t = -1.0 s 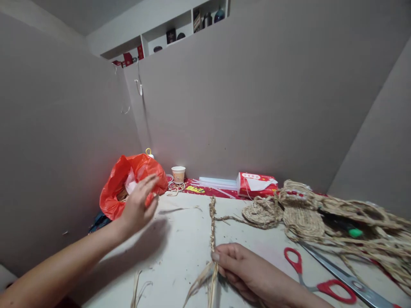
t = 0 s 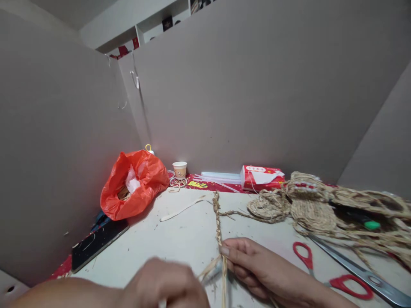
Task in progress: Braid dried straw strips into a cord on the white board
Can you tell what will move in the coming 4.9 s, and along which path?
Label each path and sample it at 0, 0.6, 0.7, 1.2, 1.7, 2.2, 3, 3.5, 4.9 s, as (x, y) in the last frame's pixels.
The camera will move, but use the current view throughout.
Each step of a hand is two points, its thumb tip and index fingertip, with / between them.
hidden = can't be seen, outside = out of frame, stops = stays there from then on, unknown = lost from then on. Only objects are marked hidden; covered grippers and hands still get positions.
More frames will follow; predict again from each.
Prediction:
braided straw cord: (218, 229) (215, 229) (215, 230) (212, 232) (211, 234) (211, 233) (209, 236) stops
right hand: (216, 246)/(233, 266) (217, 245)/(234, 264) (217, 245)/(233, 264) (216, 248)/(226, 269) (215, 249)/(228, 271) (215, 253)/(234, 274) (211, 254)/(223, 281) (206, 259)/(216, 279) (212, 264)/(228, 286)

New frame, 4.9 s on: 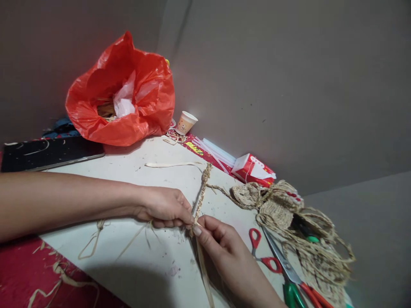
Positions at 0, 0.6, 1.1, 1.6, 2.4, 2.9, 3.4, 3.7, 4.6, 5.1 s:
left hand: (200, 227)/(188, 226) (191, 228)/(185, 235) (196, 227)/(184, 233) (202, 225)/(192, 234) (193, 228)/(186, 235) (175, 248)/(183, 247) (194, 237)/(189, 248) (196, 229)/(193, 235) (196, 226)/(186, 234) (197, 229)/(187, 236)
right hand: (194, 225)/(198, 242) (198, 229)/(206, 251) (187, 237)/(190, 256) (225, 227)/(215, 236) (197, 218)/(209, 244) (196, 220)/(203, 247) (200, 218)/(199, 239) (196, 219)/(196, 239) (194, 229)/(197, 248) (183, 247)/(189, 268)

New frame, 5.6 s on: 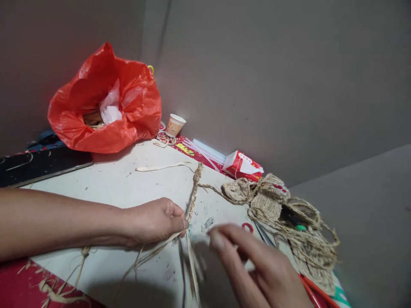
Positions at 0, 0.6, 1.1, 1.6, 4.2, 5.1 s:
braided straw cord: (193, 198) (197, 194) (201, 198) (202, 197) hidden hidden
thin pale straw strip: (162, 168) (162, 168) (162, 168) (163, 166) (139, 185) (134, 142)
left hand: (195, 228)/(179, 235) (202, 232)/(193, 253) (191, 222)/(173, 231) (142, 167)/(136, 167) (137, 129)/(142, 130) unknown
right hand: (207, 234)/(201, 236) (189, 217)/(197, 245) (192, 216)/(201, 242) (190, 217)/(201, 242) unknown

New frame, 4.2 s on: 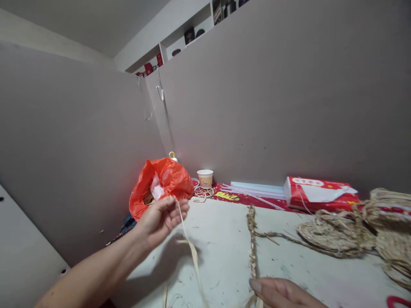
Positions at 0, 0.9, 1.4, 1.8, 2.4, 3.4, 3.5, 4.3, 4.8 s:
braided straw cord: hidden hidden hidden (247, 248) (245, 249) (242, 249) (243, 250) (253, 255) (248, 250)
thin pale straw strip: (191, 244) (179, 207) stops
left hand: (174, 201)/(177, 201) (192, 300)/(223, 266) unknown

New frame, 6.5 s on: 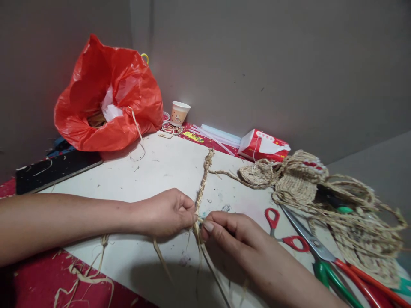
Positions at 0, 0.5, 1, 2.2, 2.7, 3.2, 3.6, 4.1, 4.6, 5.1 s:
braided straw cord: (202, 187) (205, 186) (202, 184) (199, 187) (199, 179) (199, 187) (199, 188) (193, 188) (180, 188) (179, 185)
left hand: (199, 222)/(188, 228) (205, 219)/(195, 229) (207, 217)/(192, 225) (176, 243)/(184, 241) (191, 229)/(193, 230) (191, 221)/(195, 236) (192, 221)/(186, 230) (186, 222)/(180, 229) (188, 224)/(180, 228) (181, 228)/(167, 223)
right hand: (201, 223)/(212, 247) (189, 235)/(192, 250) unknown

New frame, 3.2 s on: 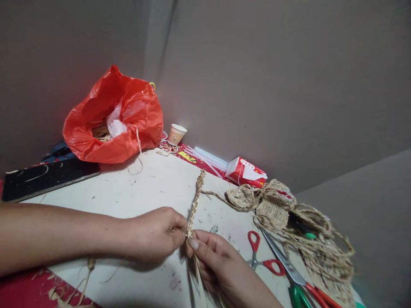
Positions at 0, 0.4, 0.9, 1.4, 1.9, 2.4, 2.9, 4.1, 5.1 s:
braided straw cord: (194, 206) (193, 207) (189, 207) (178, 205) (178, 203) (194, 203) (197, 207) (201, 206) (195, 201)
thin pale straw strip: (140, 151) (140, 151) (140, 151) (140, 151) (140, 151) (140, 151) (140, 151) (131, 151) (149, 237)
left hand: (185, 240)/(189, 255) (186, 239)/(179, 249) (181, 241)/(174, 247) (183, 242)/(175, 246) (178, 246)/(164, 241) (181, 242)/(175, 244) (159, 250)/(162, 244) (150, 131)/(148, 130) (190, 244)/(174, 235)
right hand: (189, 236)/(191, 254) (187, 242)/(189, 260) (185, 243)/(190, 269) (144, 284)/(144, 296) (171, 221)/(171, 248) (180, 232)/(185, 253) (180, 233)/(184, 261) (183, 229)/(181, 244) (185, 227)/(183, 246)

